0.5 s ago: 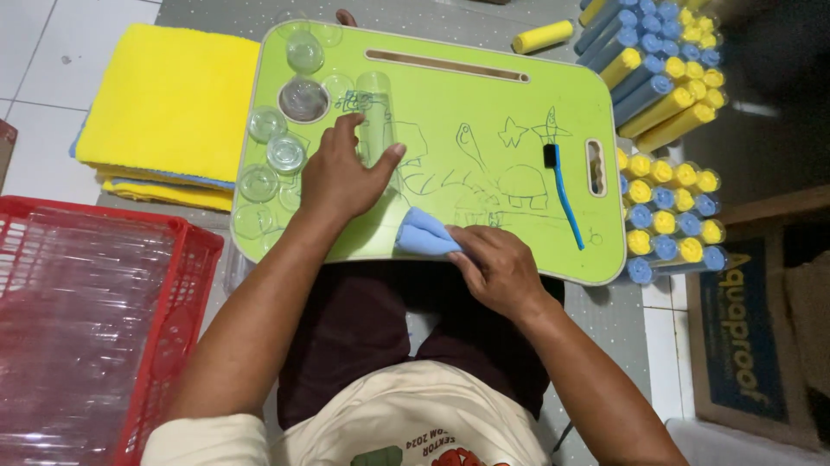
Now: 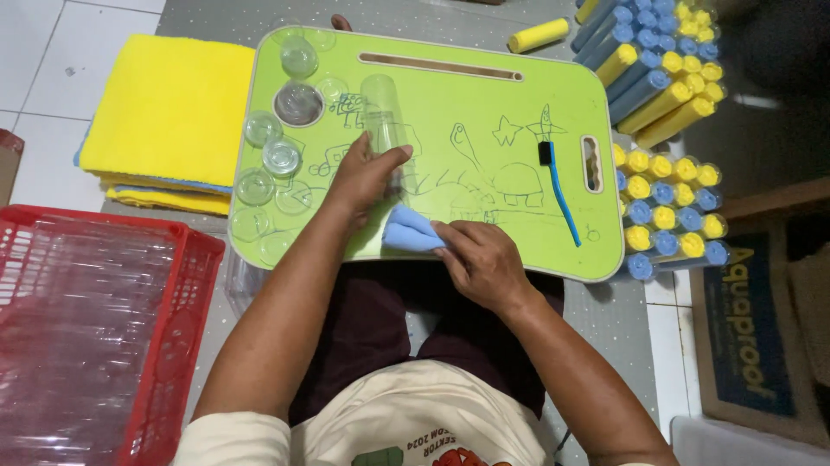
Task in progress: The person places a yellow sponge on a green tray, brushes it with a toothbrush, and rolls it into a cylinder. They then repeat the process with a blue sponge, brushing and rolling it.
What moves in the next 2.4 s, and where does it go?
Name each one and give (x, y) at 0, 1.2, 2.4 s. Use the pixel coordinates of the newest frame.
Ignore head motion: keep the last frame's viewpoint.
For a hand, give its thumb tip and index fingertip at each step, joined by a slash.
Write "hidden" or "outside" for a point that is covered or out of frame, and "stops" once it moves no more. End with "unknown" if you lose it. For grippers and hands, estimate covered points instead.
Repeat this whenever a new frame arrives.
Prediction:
clear plastic tube: (386, 133) (377, 113) (369, 125)
rolled blue cloth: (419, 233) (451, 214) (438, 229)
left hand: (418, 148)/(371, 135) (426, 146)/(384, 126) (412, 164)/(378, 136)
right hand: (437, 247)/(432, 226) (454, 227)/(457, 198) (441, 224)/(442, 192)

